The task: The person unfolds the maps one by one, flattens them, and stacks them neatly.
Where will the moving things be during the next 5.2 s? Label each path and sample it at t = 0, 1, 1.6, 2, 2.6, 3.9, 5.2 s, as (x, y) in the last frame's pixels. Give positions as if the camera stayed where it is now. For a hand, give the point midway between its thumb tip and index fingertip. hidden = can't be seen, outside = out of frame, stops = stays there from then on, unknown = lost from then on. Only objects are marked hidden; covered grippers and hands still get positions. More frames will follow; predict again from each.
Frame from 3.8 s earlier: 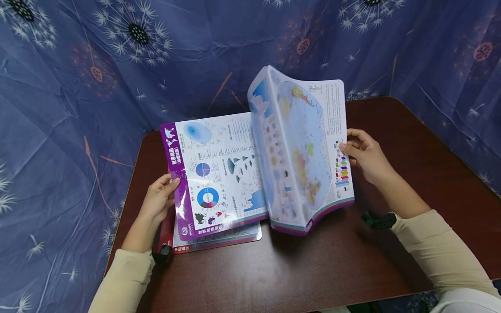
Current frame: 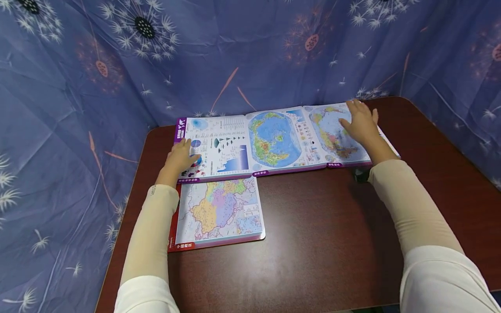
purple-edged folding world map: (284, 139) (284, 130) (269, 148) (259, 150) stops
red-edged folding China map: (217, 207) (217, 207) (217, 207) (217, 207) (204, 214) (207, 228) (223, 184)
left hand: (198, 147) (217, 169) unknown
right hand: (349, 110) (323, 155) (320, 163) (320, 163) unknown

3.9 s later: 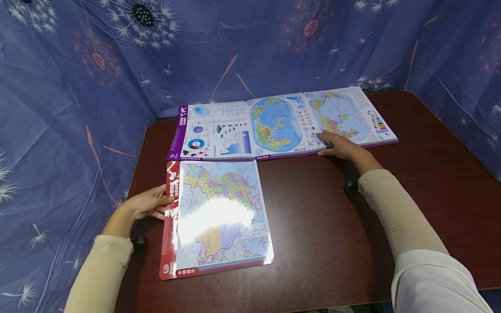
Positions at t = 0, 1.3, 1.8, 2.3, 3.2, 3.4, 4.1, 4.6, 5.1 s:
red-edged folding China map: (217, 214) (230, 170) (243, 166) (247, 167) (268, 158) (284, 154) (292, 156) (293, 163) (292, 154)
left hand: (179, 192) (189, 160) (200, 154) (203, 154) (185, 156) (179, 155) (166, 153) (172, 151) (173, 136)

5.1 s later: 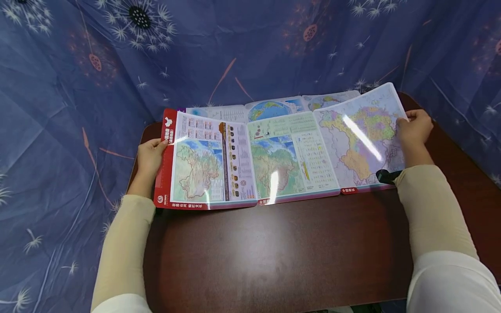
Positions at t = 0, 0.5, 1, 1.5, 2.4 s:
red-edged folding China map: (290, 157) (285, 144) (284, 139) stops
left hand: (170, 139) (174, 120) (188, 120) (183, 131) (202, 173)
right hand: (407, 114) (397, 94) (373, 94) (371, 96) (334, 154)

